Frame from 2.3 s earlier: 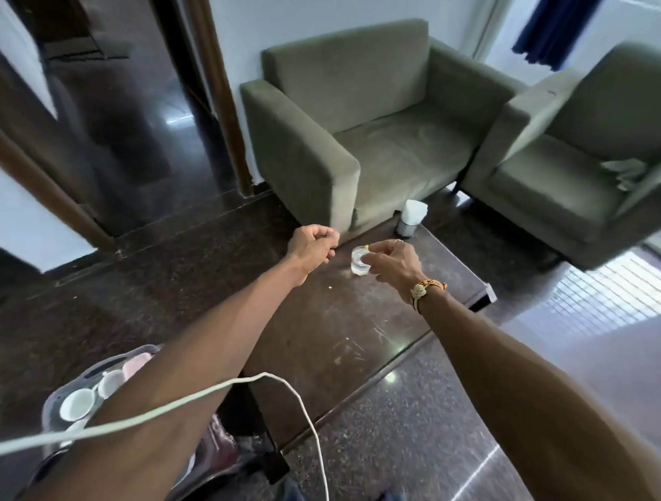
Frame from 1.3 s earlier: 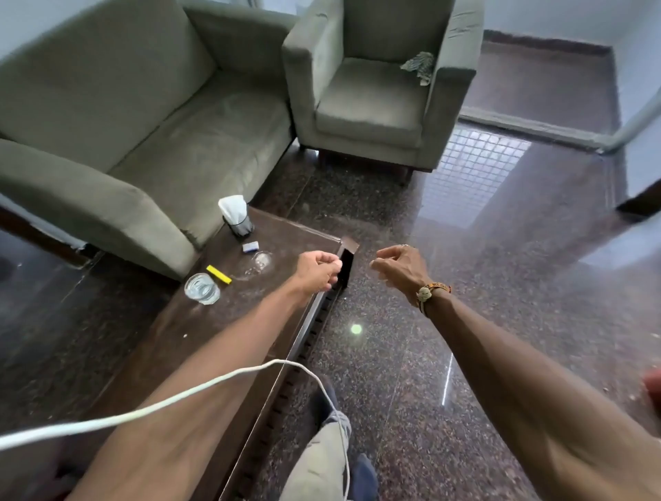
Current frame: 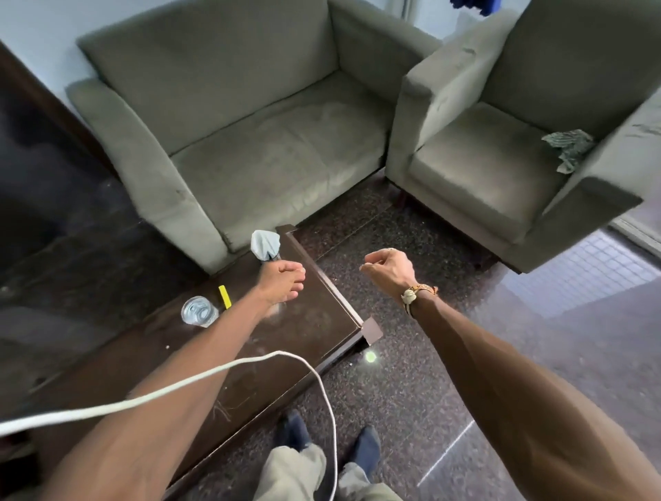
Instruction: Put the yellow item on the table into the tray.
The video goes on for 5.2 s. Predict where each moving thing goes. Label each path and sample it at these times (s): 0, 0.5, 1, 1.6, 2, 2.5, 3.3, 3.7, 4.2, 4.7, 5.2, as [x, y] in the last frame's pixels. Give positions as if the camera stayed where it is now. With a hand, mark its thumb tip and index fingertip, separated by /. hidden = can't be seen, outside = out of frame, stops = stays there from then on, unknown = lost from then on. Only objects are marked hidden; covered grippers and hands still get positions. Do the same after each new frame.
small pale gray box: [269, 285] [269, 285] [269, 285] [267, 285] [264, 285] [199, 235] outside outside outside outside outside
left hand: [304, 273]/[303, 269] [253, 275]/[253, 271] [248, 289]/[249, 287] [272, 293]/[261, 289] [268, 295]/[260, 285] [198, 245]/[189, 234] outside outside outside outside outside
right hand: [364, 270]/[364, 264] [304, 269]/[303, 266] [285, 275]/[283, 279] [275, 281]/[271, 282] [271, 285]/[268, 286] [206, 230]/[196, 230] outside outside outside outside outside

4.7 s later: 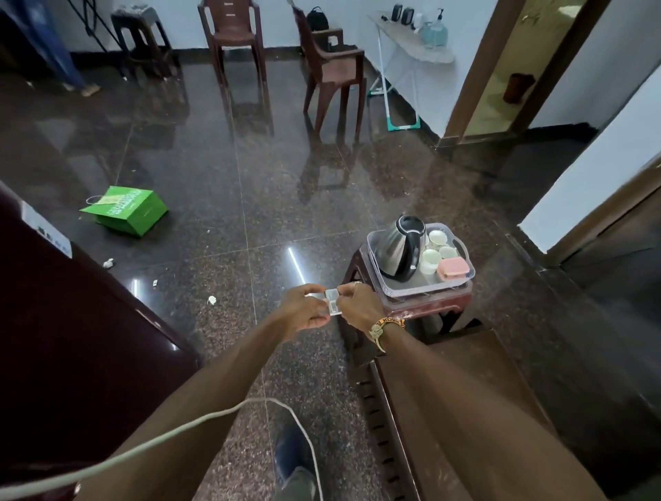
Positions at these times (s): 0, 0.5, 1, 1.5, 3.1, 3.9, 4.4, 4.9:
small pale gray box: [333, 302] [334, 231] [371, 206] [432, 203] [446, 263] hidden hidden hidden
left hand: [329, 310]/[328, 292] [327, 232]/[329, 224] [368, 206]/[369, 200] [426, 202]/[432, 199] [442, 258]/[444, 262] [435, 269]/[429, 271] [437, 275]/[434, 279] [439, 270]/[438, 275]
right hand: [341, 303]/[334, 296] [341, 235]/[336, 230] [377, 209]/[374, 208] [438, 203]/[435, 203] [443, 272]/[444, 269] [433, 276]/[433, 277] [429, 276]/[422, 282] [436, 276]/[432, 279]

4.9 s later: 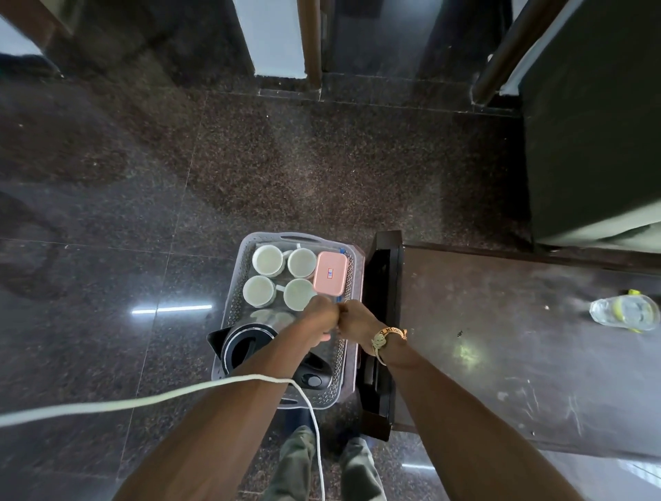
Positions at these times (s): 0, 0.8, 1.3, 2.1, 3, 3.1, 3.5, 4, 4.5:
left hand: [333, 309]/[336, 306] [558, 407]/[576, 413] outside outside outside outside outside outside outside
right hand: [342, 320]/[337, 317] [582, 433]/[578, 408] outside outside outside outside outside outside outside

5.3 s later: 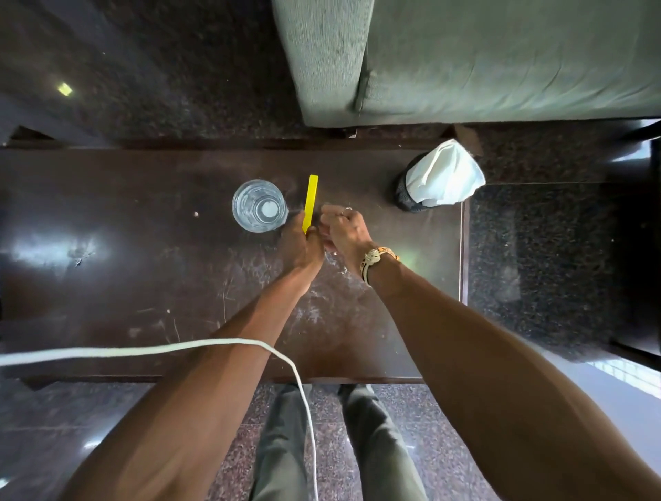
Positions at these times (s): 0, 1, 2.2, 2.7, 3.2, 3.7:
flat yellow stick: [310, 204] [323, 248] outside outside outside outside
left hand: [311, 231]/[320, 219] [308, 286]/[313, 251] unknown
right hand: [329, 230]/[328, 231] [333, 297]/[325, 273] unknown

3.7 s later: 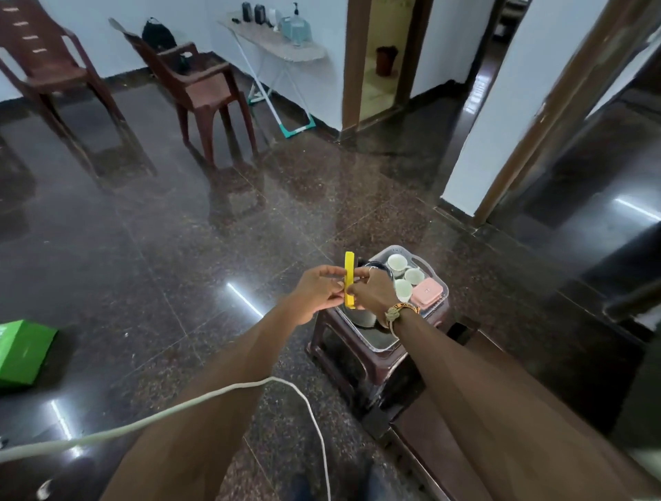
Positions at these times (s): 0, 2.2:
flat yellow stick: [349, 279] [415, 308]
left hand: [339, 289]/[345, 278] [413, 307]/[412, 311]
right hand: [350, 292]/[345, 282] [406, 319]/[405, 322]

